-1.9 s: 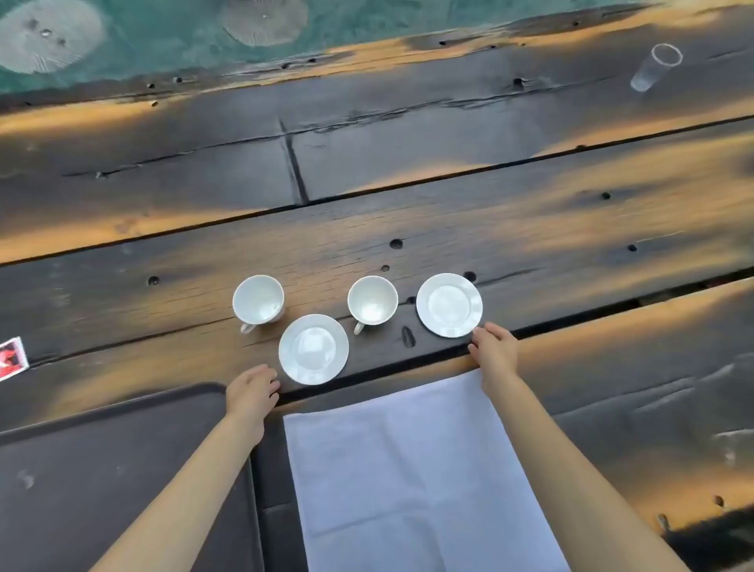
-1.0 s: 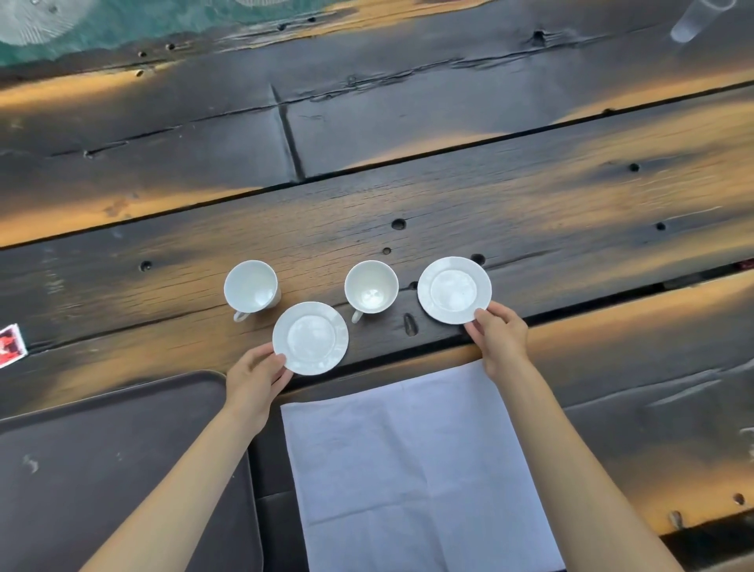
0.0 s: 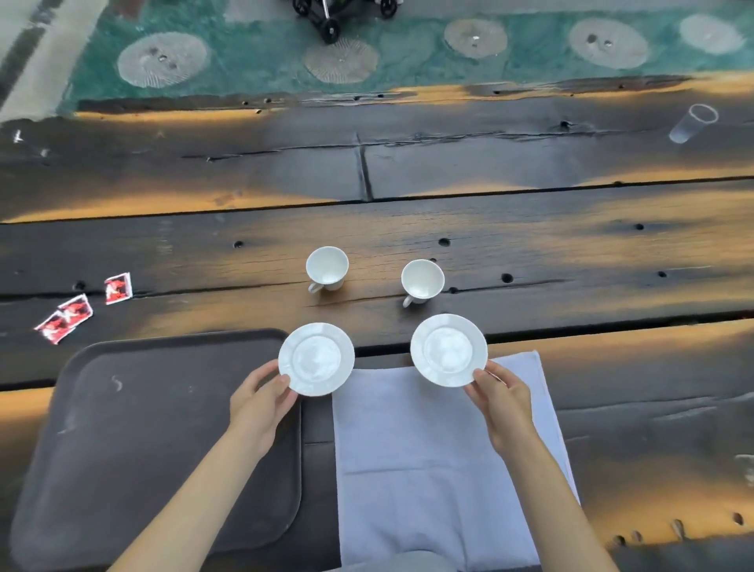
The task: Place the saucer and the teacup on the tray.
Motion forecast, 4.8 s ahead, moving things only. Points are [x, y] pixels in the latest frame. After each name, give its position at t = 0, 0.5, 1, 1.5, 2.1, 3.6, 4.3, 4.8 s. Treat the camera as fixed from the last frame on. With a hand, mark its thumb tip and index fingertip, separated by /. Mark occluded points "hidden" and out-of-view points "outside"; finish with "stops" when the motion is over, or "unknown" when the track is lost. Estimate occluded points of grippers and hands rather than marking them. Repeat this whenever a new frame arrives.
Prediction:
white saucer: [316, 359] [219, 397] [107, 410] [101, 397] [108, 390] stops
white saucer: [449, 350] [333, 385] [225, 386] [195, 382] stops
white teacup: [328, 268] [328, 268] [328, 268] [328, 268] [328, 268] [328, 268] [326, 267] [282, 272]
white teacup: [422, 281] [422, 281] [422, 281] [422, 281] [422, 281] [422, 281] [424, 285] [395, 278]
left hand: [287, 378]/[284, 363] [185, 423]/[181, 406] [73, 436]/[66, 423] [66, 420]/[62, 406] [76, 411]/[72, 408] [301, 287]/[307, 287] [309, 289]/[317, 287] [268, 299]/[276, 298]
right hand: [477, 372]/[476, 362] [367, 405]/[370, 393] [257, 401]/[263, 391] [225, 392]/[227, 384] [224, 387]/[229, 383] [406, 295]/[405, 299] [405, 306]/[406, 304] [377, 305]/[378, 300]

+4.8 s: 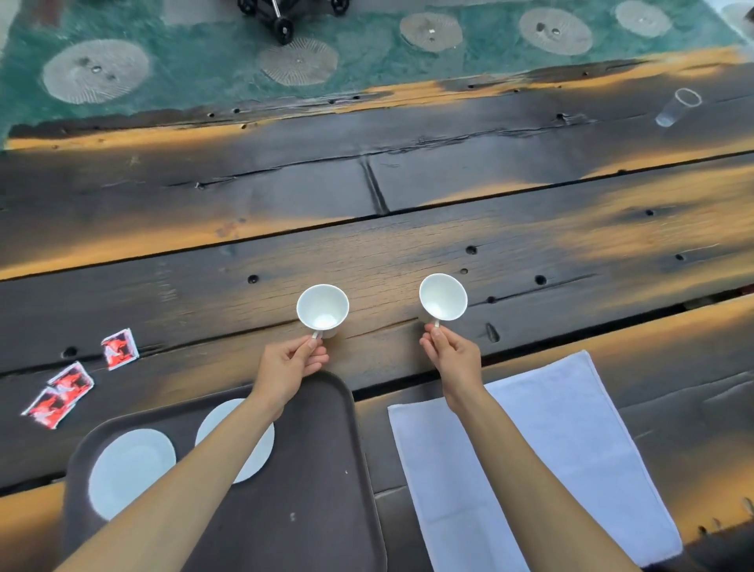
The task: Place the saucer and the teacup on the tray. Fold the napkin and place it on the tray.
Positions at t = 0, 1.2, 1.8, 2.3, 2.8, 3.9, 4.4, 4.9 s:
white teacup: [323, 309] [119, 458] [122, 469] [118, 477] stops
white teacup: [443, 298] [242, 412] [232, 437] [231, 437] [223, 436] stops
white cloth napkin: [530, 474] [530, 474] [530, 474] [530, 474] [530, 474] [530, 474] [527, 465] [485, 361]
left hand: [313, 342]/[319, 338] [114, 508]/[127, 495] [119, 516]/[130, 504] [116, 528]/[120, 513] [176, 524]/[177, 516] [407, 419]/[391, 400] [394, 386]/[395, 387] [360, 295]/[356, 293]
right hand: [433, 331]/[428, 325] [251, 453]/[244, 448] [243, 476]/[240, 471] [241, 481]/[243, 469] [306, 460]/[303, 452] [589, 376]/[587, 362] [597, 348]/[587, 341] [563, 272]/[562, 270]

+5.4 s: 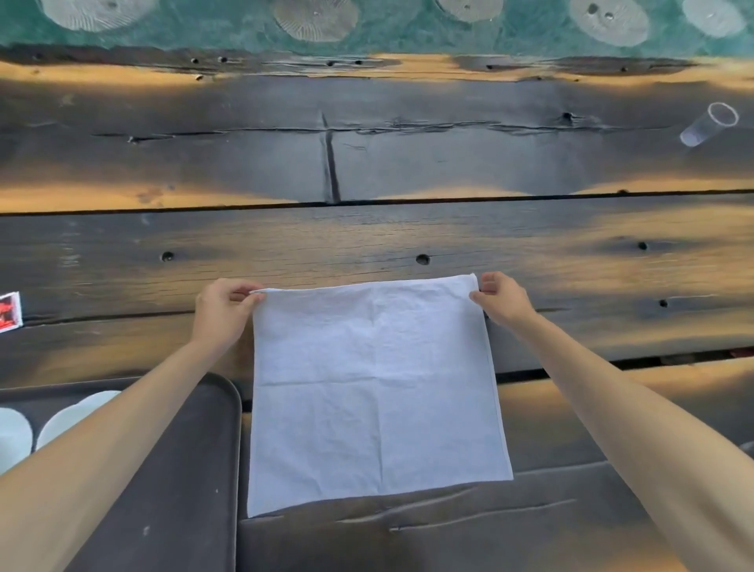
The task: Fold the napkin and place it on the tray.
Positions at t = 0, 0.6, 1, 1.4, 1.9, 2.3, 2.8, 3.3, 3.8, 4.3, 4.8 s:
white cloth napkin: [377, 381] [375, 380] [377, 411] [375, 446] [379, 447] [378, 444] [378, 442] [380, 437] [380, 438] [377, 437] [338, 463]
left hand: [258, 295]/[260, 290] [256, 291]/[259, 289] [237, 345]/[242, 335] [230, 456]/[239, 443] [242, 533]/[250, 528] [249, 545]/[234, 554] [343, 451]/[330, 395] [320, 435]/[300, 389] [331, 461]/[320, 411] [310, 475]/[301, 431] [294, 465]/[313, 456]
right hand: [474, 294]/[485, 280] [483, 279]/[478, 276] [516, 328]/[518, 328] [533, 419]/[536, 422] [522, 477]/[519, 478] [528, 492]/[510, 487] [390, 441]/[392, 395] [471, 405]/[487, 371] [472, 433]/[506, 420] [480, 438]/[493, 433] [385, 451]/[393, 421]

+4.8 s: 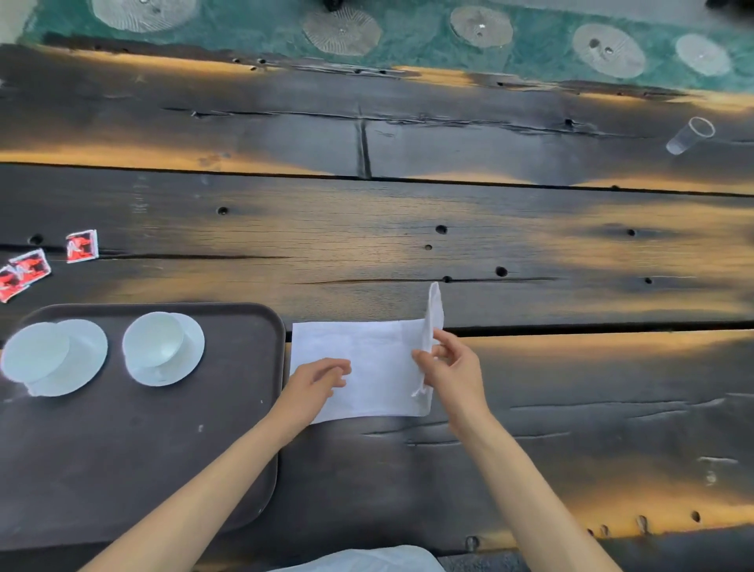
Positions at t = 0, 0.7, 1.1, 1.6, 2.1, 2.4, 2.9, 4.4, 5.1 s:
white cloth napkin: [375, 366] [345, 367] [348, 370] [351, 368] [351, 371] [349, 368] [349, 368] [347, 374] [391, 359]
left hand: [337, 369]/[351, 365] [303, 367]/[304, 375] [303, 368]/[297, 347] [311, 361]/[305, 335] [319, 364]/[300, 340] [348, 360]/[338, 323] [346, 368]/[334, 332] [364, 355]/[378, 322] [370, 330]/[379, 300]
right hand: [416, 354]/[422, 333] [302, 381]/[307, 357] [341, 370]/[340, 347] [399, 331]/[389, 314] [395, 326]/[389, 316] [360, 355]/[368, 323] [368, 357]/[383, 328] [382, 411]/[394, 400] [450, 337]/[441, 315]

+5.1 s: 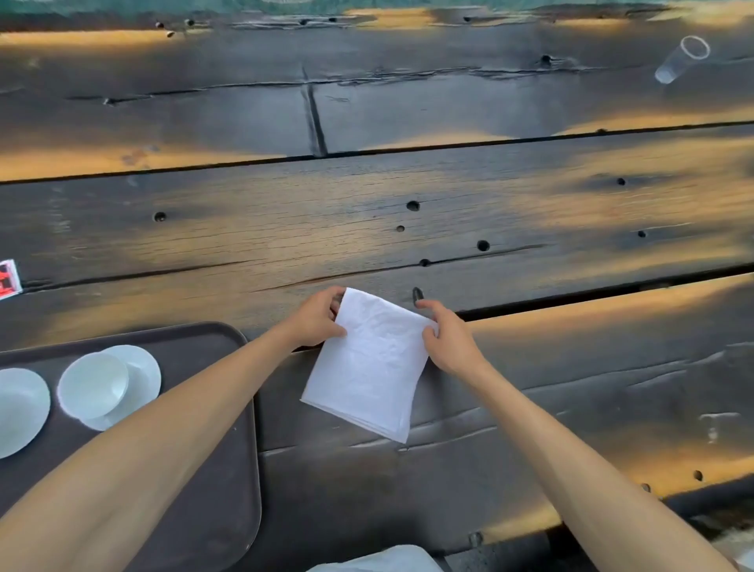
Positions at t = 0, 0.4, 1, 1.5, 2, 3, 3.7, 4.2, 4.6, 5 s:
white cloth napkin: [370, 363] [365, 343] [365, 366] [364, 371] [367, 372] [366, 383] [323, 401] [182, 464] [74, 515] [81, 509]
left hand: [343, 334]/[351, 298] [327, 334]/[328, 303] [307, 340]/[320, 334] [306, 354]/[320, 353] [339, 354]/[345, 332] [337, 380]/[329, 350] [254, 409]/[245, 398] [51, 509]/[48, 487] outside outside
right hand: [432, 331]/[421, 306] [397, 326]/[413, 279] [415, 338]/[402, 336] [423, 368]/[400, 367] [399, 359]/[386, 339] [400, 385]/[408, 353] [365, 394]/[370, 370] [212, 457]/[205, 432] [80, 513]/[87, 492] [77, 516]/[79, 502]

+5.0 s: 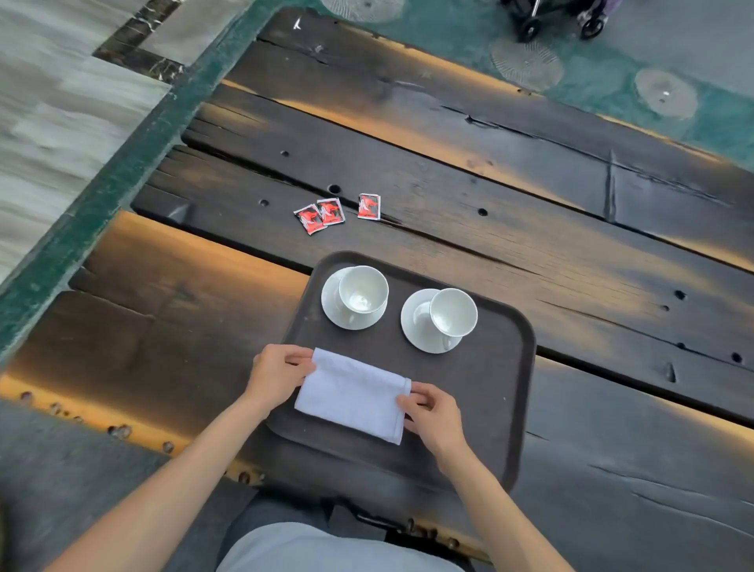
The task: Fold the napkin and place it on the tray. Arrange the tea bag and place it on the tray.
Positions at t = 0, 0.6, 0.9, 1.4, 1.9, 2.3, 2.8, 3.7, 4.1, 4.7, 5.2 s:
red tea bag packet: [369, 206] [369, 206] [369, 206] [369, 206] [369, 205] [365, 203] [364, 199] [306, 226] [303, 226] [293, 217] [274, 221]
red tea bag packet: [331, 211] [331, 211] [331, 211] [331, 211] [331, 211] [331, 211] [331, 211] [330, 210] [340, 210] [296, 212] [278, 221]
left hand: [312, 366]/[312, 354] [306, 346]/[308, 341] [285, 263]/[292, 258] [313, 207]/[320, 208] [316, 218]/[329, 223] [319, 216]/[332, 221] [317, 214]/[329, 220] [301, 220]/[308, 219] [299, 219]/[304, 218] [293, 210]/[299, 207] [274, 220]/[276, 213]
right hand: [403, 401]/[403, 391] [410, 388]/[410, 383] [417, 294]/[409, 296] [393, 213]/[391, 214] [369, 209]/[385, 207] [367, 204]/[373, 220] [370, 210]/[368, 209] [329, 206]/[344, 204] [339, 213]/[345, 209] [296, 213]/[307, 215] [302, 224]/[321, 209]

